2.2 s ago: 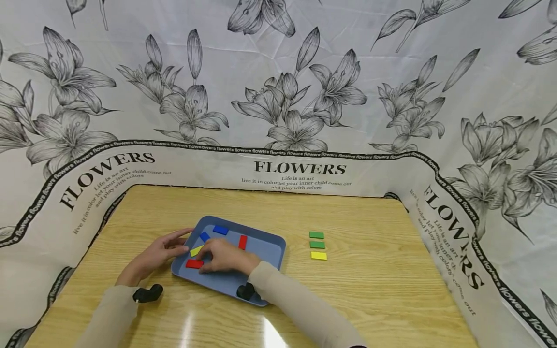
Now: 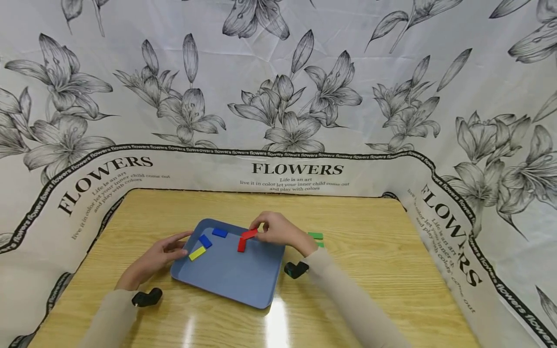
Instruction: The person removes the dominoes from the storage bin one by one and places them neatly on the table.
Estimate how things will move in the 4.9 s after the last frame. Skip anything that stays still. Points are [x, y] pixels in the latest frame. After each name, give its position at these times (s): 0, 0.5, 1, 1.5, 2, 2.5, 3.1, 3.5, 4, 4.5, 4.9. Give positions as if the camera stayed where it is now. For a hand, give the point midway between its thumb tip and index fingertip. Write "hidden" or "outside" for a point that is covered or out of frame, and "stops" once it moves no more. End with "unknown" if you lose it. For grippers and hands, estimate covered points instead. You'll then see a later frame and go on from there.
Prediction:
red domino: [250, 234] [283, 238] [307, 251] [315, 261] [319, 268] stops
right hand: [262, 233] [296, 238] [319, 251] [328, 261] [330, 266] [330, 267] [331, 259] [301, 242] [252, 239] [225, 253] [214, 259]

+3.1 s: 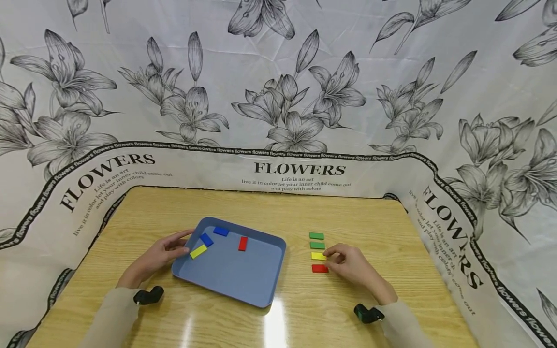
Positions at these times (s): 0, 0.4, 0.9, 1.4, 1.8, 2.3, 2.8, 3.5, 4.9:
yellow domino: [198, 250] [198, 250] [198, 250] [198, 250] [198, 250] [197, 251] [198, 251] [198, 252] [229, 237]
right hand: [332, 260] [302, 242] [254, 238] [226, 252] [216, 258] [213, 250] [210, 247] [210, 249] [241, 238]

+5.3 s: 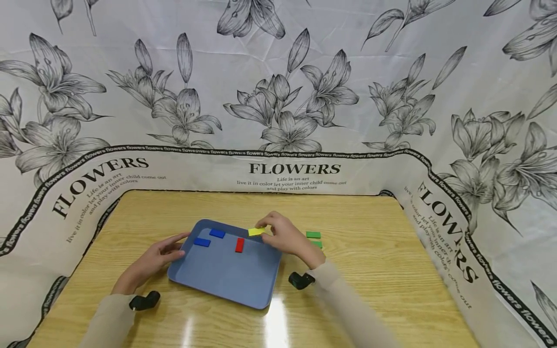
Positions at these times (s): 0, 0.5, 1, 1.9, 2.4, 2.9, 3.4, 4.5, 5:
yellow domino: [257, 231] [321, 229] [335, 234] stops
right hand: [268, 231] [330, 230] [345, 233] [345, 236] [340, 231] [305, 211] [247, 218] [212, 239] [212, 241]

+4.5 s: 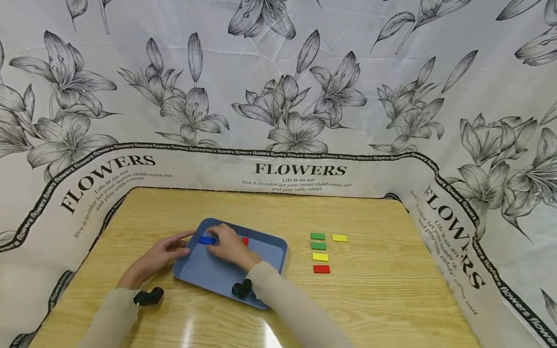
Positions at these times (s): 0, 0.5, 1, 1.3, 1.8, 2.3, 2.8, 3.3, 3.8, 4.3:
blue domino: [206, 240] [206, 241] [207, 242] [207, 243] [207, 243] [215, 233] [254, 218] [305, 228] [329, 240] [340, 247]
right hand: [217, 238] [217, 240] [219, 240] [219, 241] [218, 242] [228, 232] [266, 218] [315, 229] [340, 240] [350, 246]

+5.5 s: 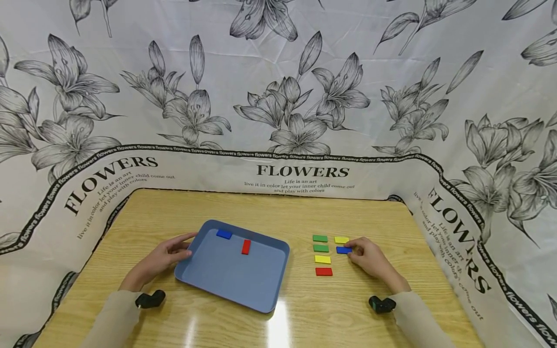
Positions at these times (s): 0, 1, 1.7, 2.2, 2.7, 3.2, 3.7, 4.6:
red domino: [246, 246] [246, 246] [246, 246] [246, 248] [246, 248] [242, 250] [231, 254] [232, 253]
right hand: [354, 249] [339, 239] [271, 233] [253, 244] [252, 247] [247, 250] [237, 249] [242, 252]

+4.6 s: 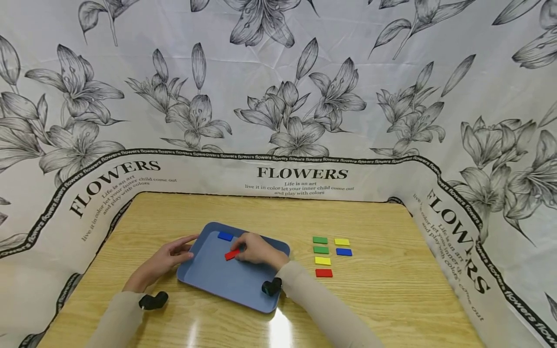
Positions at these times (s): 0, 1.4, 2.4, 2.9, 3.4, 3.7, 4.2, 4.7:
red domino: [232, 254] [298, 233] [341, 256] [345, 261] stops
right hand: [243, 253] [308, 235] [350, 256] [353, 262] [353, 262] [354, 261] [356, 257] [325, 228]

